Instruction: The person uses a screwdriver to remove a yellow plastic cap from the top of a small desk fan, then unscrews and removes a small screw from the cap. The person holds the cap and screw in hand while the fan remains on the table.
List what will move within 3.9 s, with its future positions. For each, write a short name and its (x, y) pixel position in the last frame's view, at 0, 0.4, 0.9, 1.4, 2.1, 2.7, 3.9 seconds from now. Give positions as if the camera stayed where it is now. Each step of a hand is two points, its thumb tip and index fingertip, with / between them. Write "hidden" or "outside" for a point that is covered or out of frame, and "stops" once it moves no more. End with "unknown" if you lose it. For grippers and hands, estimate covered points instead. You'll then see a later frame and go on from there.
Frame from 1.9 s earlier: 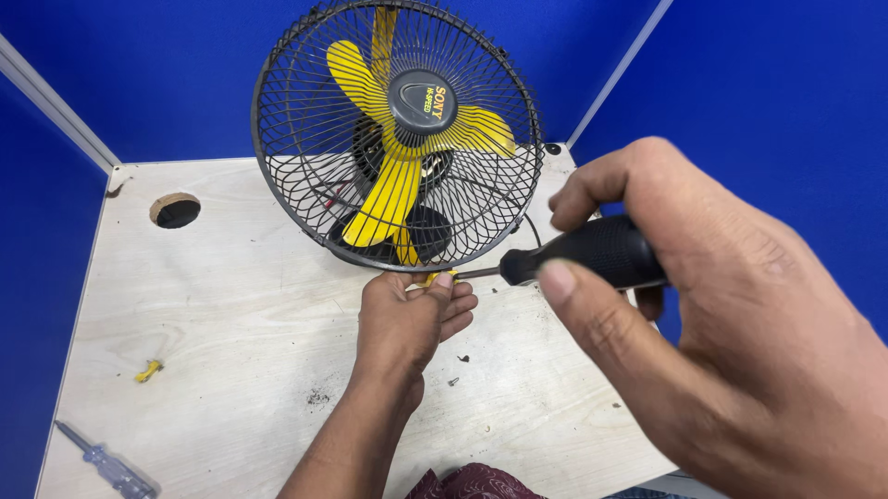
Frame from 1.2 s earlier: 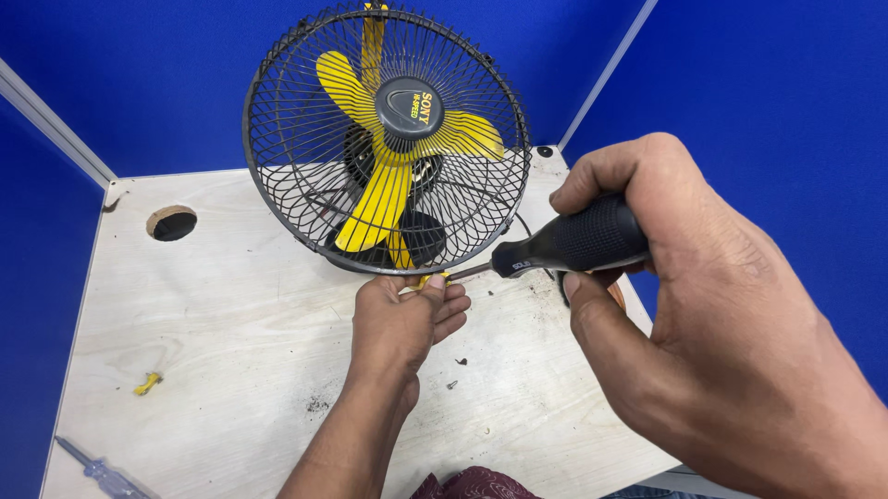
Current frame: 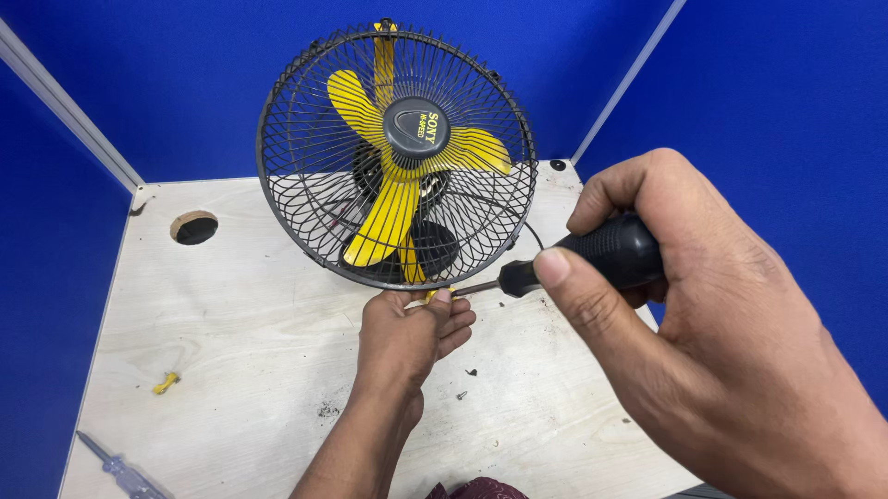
black-handled screwdriver: (552, 268) (564, 252) (573, 247) (581, 259) (584, 264) (570, 288) (610, 257)
black desk fan with yellow blades: (398, 166) (394, 160) (398, 163) (391, 166) (386, 165) (392, 175) (363, 149)
small yellow plastic cap: (438, 295) (438, 283) (450, 289) (444, 287) (434, 288) hidden (442, 261)
left hand: (442, 288)/(446, 297) (442, 278)/(448, 288) (444, 281)/(454, 293) (446, 276)/(453, 291) (449, 268)/(456, 286) (452, 294)/(458, 294) (452, 244)/(452, 247)
right hand: (561, 271)/(587, 229) (578, 247)/(612, 204) (611, 225)/(618, 186) (617, 249)/(634, 154) (585, 277)/(596, 224) (595, 278)/(618, 222) (624, 275)/(642, 213)

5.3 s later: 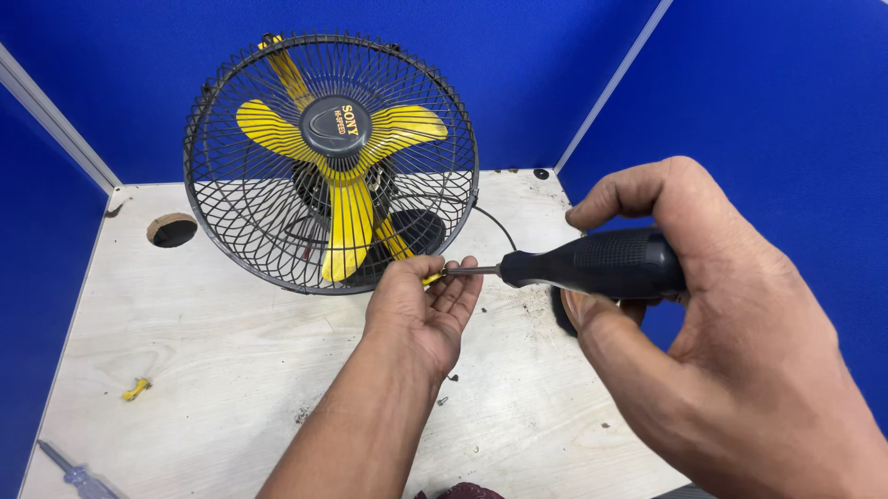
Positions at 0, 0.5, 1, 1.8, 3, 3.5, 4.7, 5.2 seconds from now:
black-handled screwdriver: (566, 266) (569, 276) (576, 236) (557, 264) (523, 300) (543, 296) (557, 270) (550, 286)
small yellow plastic cap: (433, 277) (427, 275) (421, 272) hidden (417, 310) (417, 302) (415, 288) (415, 296)
left hand: (436, 260)/(442, 265) (452, 274)/(457, 274) (439, 252)/(445, 257) (444, 263)/(446, 268) (426, 296)/(425, 298) (427, 285)/(429, 290) (425, 275)/(427, 279) (427, 283)/(430, 287)
right hand: (571, 289)/(593, 223) (595, 269)/(604, 233) (597, 266)/(621, 199) (584, 259)/(595, 230) (549, 278)/(563, 251) (566, 317)/(577, 241) (576, 274)/(593, 231) (569, 301)/(575, 252)

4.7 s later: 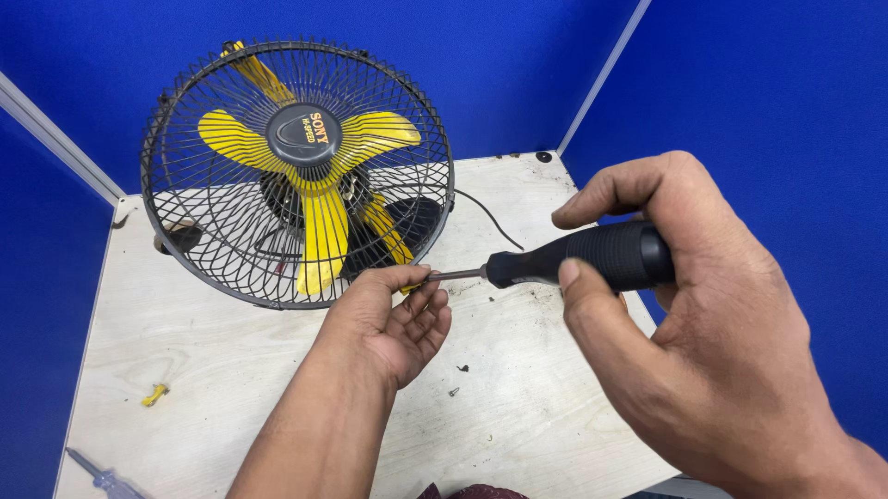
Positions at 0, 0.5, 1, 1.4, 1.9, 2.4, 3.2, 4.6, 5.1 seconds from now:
black-handled screwdriver: (549, 262) (536, 282) (605, 275) (579, 320) (514, 342) (508, 388) stops
small yellow plastic cap: (412, 286) (412, 294) (411, 298) (409, 301) (408, 304) hidden hidden (498, 341) (507, 351)
left hand: (421, 272)/(424, 275) (424, 279)/(428, 283) (426, 268)/(423, 272) (428, 272)/(428, 273) (433, 276)/(426, 287) (426, 265)/(417, 284) (417, 254)/(426, 269) (416, 259)/(421, 271) (408, 267)/(413, 274)
right hand: (570, 265)/(586, 217) (562, 295)/(566, 243) (685, 218)/(720, 193) (614, 256)/(622, 259) (542, 316)/(536, 330) (494, 300)/(503, 297) (415, 284)/(421, 272) (508, 344)/(511, 335) (521, 354)/(516, 345)

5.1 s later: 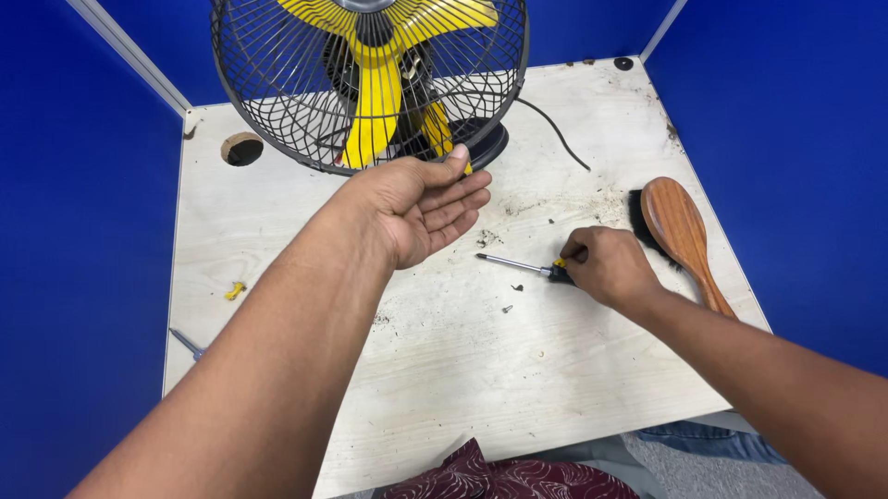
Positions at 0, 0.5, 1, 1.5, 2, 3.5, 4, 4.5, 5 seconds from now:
black desk fan with yellow blades: (375, 55) (380, 63) (385, 68) (386, 69) (384, 76) (381, 65) (385, 61) (375, 69) (382, 82)
small yellow plastic cap: (559, 262) (547, 269) (530, 317) (537, 316) (536, 313) (542, 304) (550, 290) (556, 271) (542, 282)
left hand: (465, 152)/(469, 162) (465, 153)/(467, 165) (464, 156)/(468, 166) (466, 157)/(472, 166) (468, 154)/(470, 166) (472, 158)/(473, 168) (469, 153)/(471, 168) (456, 148)/(456, 162) (466, 172)/(469, 186)
right hand: (574, 266)/(569, 258) (556, 270)/(555, 263) (532, 315)/(532, 303) (554, 293)/(550, 287) (544, 325)/(544, 318) (535, 314)/(544, 304) (542, 299)/(542, 284) (564, 274)/(543, 268) (544, 282)/(525, 284)

